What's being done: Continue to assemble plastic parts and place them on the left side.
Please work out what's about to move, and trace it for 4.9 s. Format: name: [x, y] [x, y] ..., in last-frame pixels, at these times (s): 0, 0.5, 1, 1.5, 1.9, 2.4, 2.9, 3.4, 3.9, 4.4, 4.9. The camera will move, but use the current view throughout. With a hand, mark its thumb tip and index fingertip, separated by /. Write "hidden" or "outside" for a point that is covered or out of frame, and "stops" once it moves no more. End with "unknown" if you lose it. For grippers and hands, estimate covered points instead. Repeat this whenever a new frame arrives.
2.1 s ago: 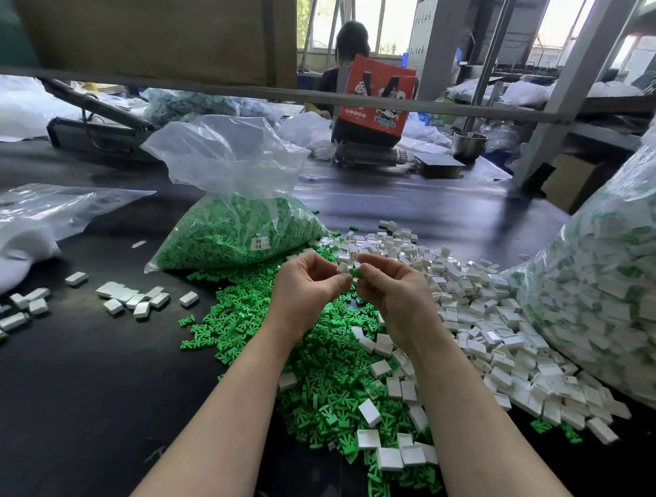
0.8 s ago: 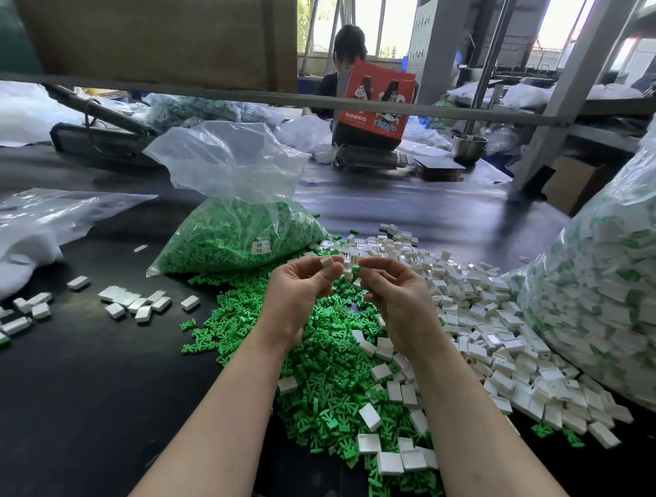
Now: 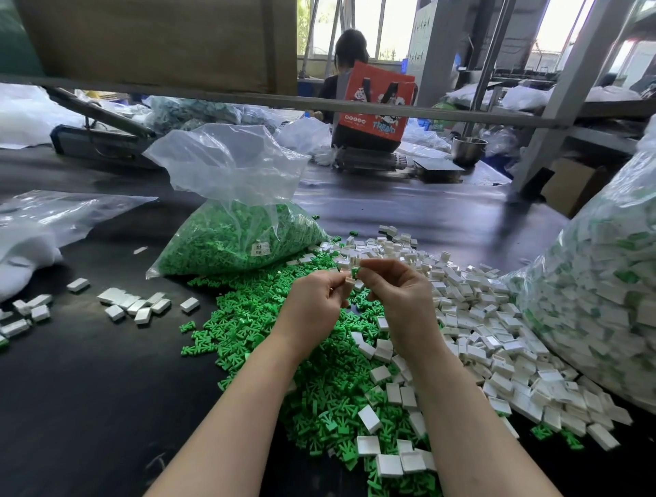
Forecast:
white plastic shell: [345, 277] [345, 277] [342, 282] [341, 292] [341, 293] [340, 297] [340, 288] [338, 284] [341, 288] [341, 296] [339, 290]
green plastic clip: [355, 272] [350, 276] [348, 284] [346, 294] [345, 296] [344, 299] [345, 291] [345, 284] [346, 290] [345, 299] [344, 292]
left hand: [349, 281]/[355, 273] [344, 279]/[344, 275] [343, 284]/[343, 279] [342, 294]/[342, 288] [342, 298]/[343, 292] [335, 302]/[342, 297] [340, 291]/[342, 284] [337, 287]/[336, 282] [340, 292]/[344, 282] [339, 301]/[343, 294] [338, 293]/[341, 286]
right hand: [360, 274]/[360, 266] [354, 278]/[354, 271] [350, 285]/[350, 288] [346, 294]/[348, 297] [345, 299]/[347, 298] [343, 304]/[345, 302] [346, 290]/[346, 291] [360, 287]/[348, 288] [347, 290]/[347, 294] [343, 301]/[344, 304] [345, 292]/[343, 295]

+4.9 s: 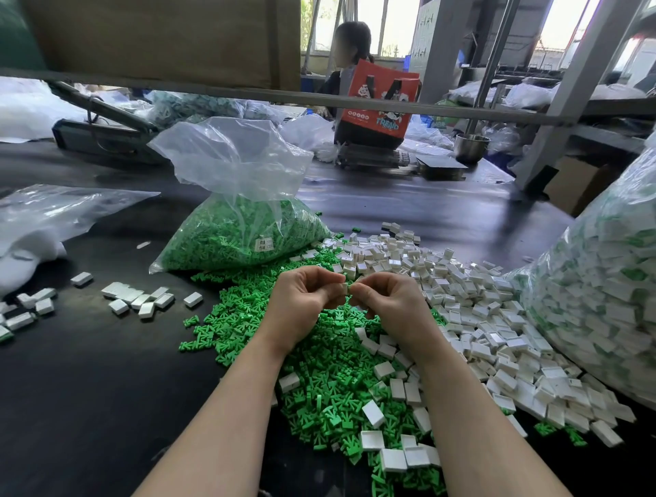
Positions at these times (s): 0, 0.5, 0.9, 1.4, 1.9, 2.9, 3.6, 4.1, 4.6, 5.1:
left hand: [343, 289]/[346, 282] [344, 282]/[345, 274] [343, 287]/[348, 279] [342, 298]/[347, 292] [340, 300]/[345, 292] [340, 276]/[341, 299] [344, 286]/[338, 302] [342, 287]/[336, 305] [347, 284]/[343, 300] [342, 275]/[340, 299]
right hand: [349, 288]/[348, 291] [359, 278]/[355, 286] [350, 287]/[351, 292] [346, 297]/[349, 303] [345, 299]/[347, 303] [351, 280]/[355, 301] [346, 291]/[355, 313] [346, 293]/[353, 313] [356, 277]/[352, 306] [352, 283]/[349, 296]

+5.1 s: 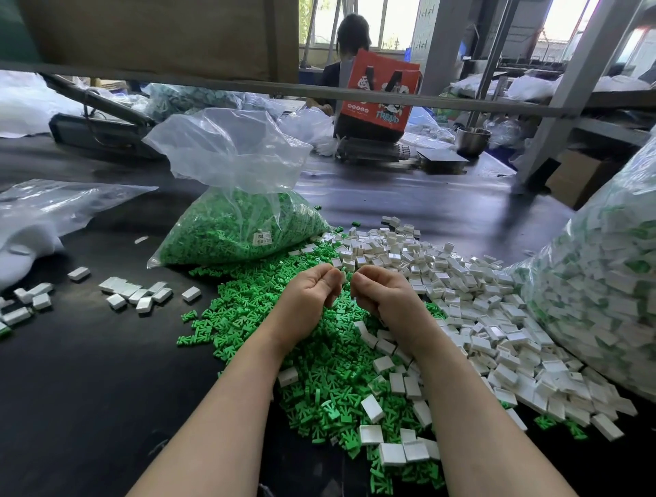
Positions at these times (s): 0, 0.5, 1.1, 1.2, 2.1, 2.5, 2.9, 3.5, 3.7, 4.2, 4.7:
white plastic shell: [340, 274] [341, 280] [342, 288] [341, 288] [343, 286] [343, 286] [343, 285] [340, 274] [340, 274] [345, 275] [337, 274]
green plastic clip: [350, 277] [346, 283] [346, 291] [346, 291] [346, 289] [346, 291] [346, 288] [344, 276] [344, 277] [349, 272] [351, 273]
left hand: [340, 268]/[339, 293] [343, 276]/[341, 295] [344, 285]/[335, 302] [344, 285]/[336, 302] [344, 284]/[337, 301] [345, 286]/[337, 302] [343, 284]/[337, 301] [340, 275]/[347, 273] [342, 279]/[345, 276] [347, 282]/[348, 279] [338, 279]/[339, 278]
right hand: [350, 277]/[348, 290] [347, 285]/[351, 300] [344, 294]/[351, 306] [342, 294]/[350, 305] [343, 293]/[349, 306] [343, 293]/[351, 305] [344, 292]/[349, 304] [345, 279]/[345, 290] [346, 275]/[345, 291] [350, 267]/[348, 286] [358, 275]/[353, 274]

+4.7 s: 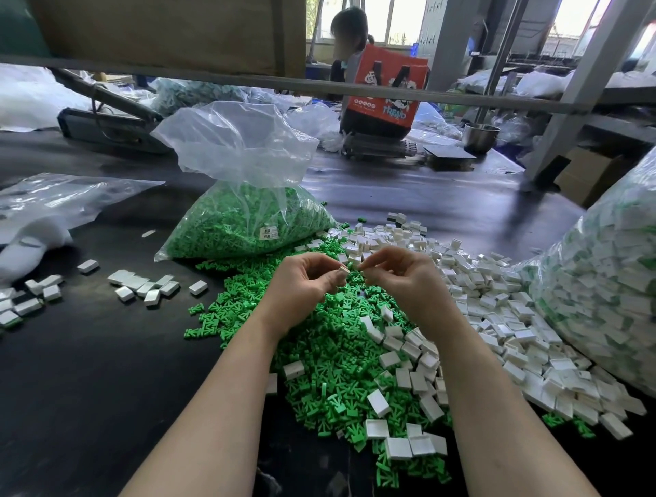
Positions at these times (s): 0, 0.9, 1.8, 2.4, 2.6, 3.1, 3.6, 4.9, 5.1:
white plastic shell: [343, 270] [341, 266] [367, 417] [357, 431] stops
white plastic shell: [367, 323] [367, 323] [367, 323] [370, 327] [376, 328] [378, 330] hidden [354, 257] [353, 257]
green plastic clip: hidden [371, 336] [375, 286] [378, 275] [378, 273] [377, 270] [376, 269] [365, 258] [366, 256]
left hand: [344, 274]/[346, 273] [342, 271]/[343, 270] [368, 390]/[373, 393] [370, 319]/[372, 318] [376, 324]/[370, 318] [377, 321]/[381, 316] [388, 333]/[380, 318] [352, 256]/[351, 253] [355, 259]/[342, 245]
right hand: [365, 271]/[360, 269] [367, 336]/[366, 331] [377, 291]/[371, 287] [381, 282]/[380, 274] [378, 277]/[382, 273] [378, 275]/[374, 261] [379, 273]/[374, 261] [369, 263]/[367, 254] [375, 257]/[372, 252]

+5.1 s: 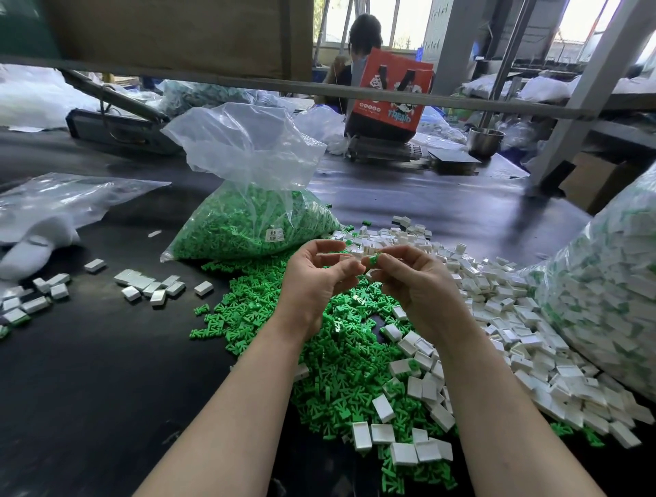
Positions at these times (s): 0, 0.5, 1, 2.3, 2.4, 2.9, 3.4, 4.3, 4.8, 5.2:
white plastic shell: [359, 260] [364, 259] [363, 263] [362, 263] [362, 263] [357, 269] [358, 271] [361, 281] [360, 276] [357, 260]
green plastic clip: [372, 259] [373, 259] [368, 263] [366, 267] [366, 266] [360, 272] [361, 273] [364, 280] [363, 276] [364, 259]
left hand: [361, 262]/[348, 248] [366, 267]/[369, 250] [365, 267]/[362, 259] [363, 270]/[362, 263] [363, 269]/[362, 261] [357, 273]/[356, 269] [357, 271]/[356, 267] [360, 287]/[360, 280] [359, 278]/[360, 270] [359, 262]/[360, 256]
right hand: [381, 261]/[378, 255] [381, 260]/[377, 253] [371, 262]/[371, 263] [369, 265]/[368, 271] [369, 264]/[368, 270] [362, 272]/[361, 278] [364, 269]/[362, 278] [359, 286]/[365, 292] [359, 283]/[361, 282] [383, 248]/[358, 276]

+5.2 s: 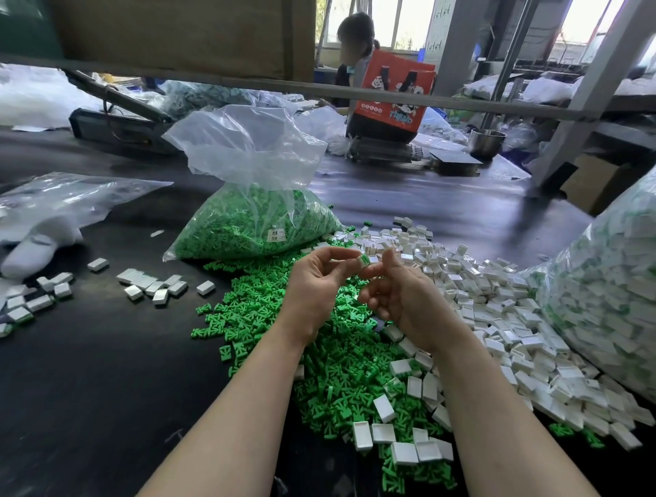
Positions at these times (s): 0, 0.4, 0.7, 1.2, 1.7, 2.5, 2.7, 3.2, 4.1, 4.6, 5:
white plastic shell: [358, 260] [362, 264] [360, 266] [363, 264] [365, 263] [363, 261] [364, 260] [320, 246] [195, 287] stops
white plastic shell: hidden hidden hidden hidden hidden hidden hidden hidden [394, 297] [360, 265] [335, 255]
left hand: [360, 262]/[361, 257] [363, 265]/[366, 261] [358, 267]/[362, 262] [358, 268]/[361, 263] [367, 271]/[368, 268] [365, 269]/[365, 260] [363, 268]/[364, 260] [315, 249]/[314, 241] [282, 257]/[288, 258] [366, 264]/[364, 279] [340, 256]/[347, 252]
right hand: [384, 249]/[359, 276] [370, 255]/[348, 279] [366, 257]/[343, 279] [363, 263]/[343, 279] [364, 256]/[346, 278] [363, 260]/[349, 277] [365, 256]/[346, 278] [382, 249]/[365, 282] [393, 299]/[406, 309] [358, 272]/[361, 265] [346, 302]/[346, 284]

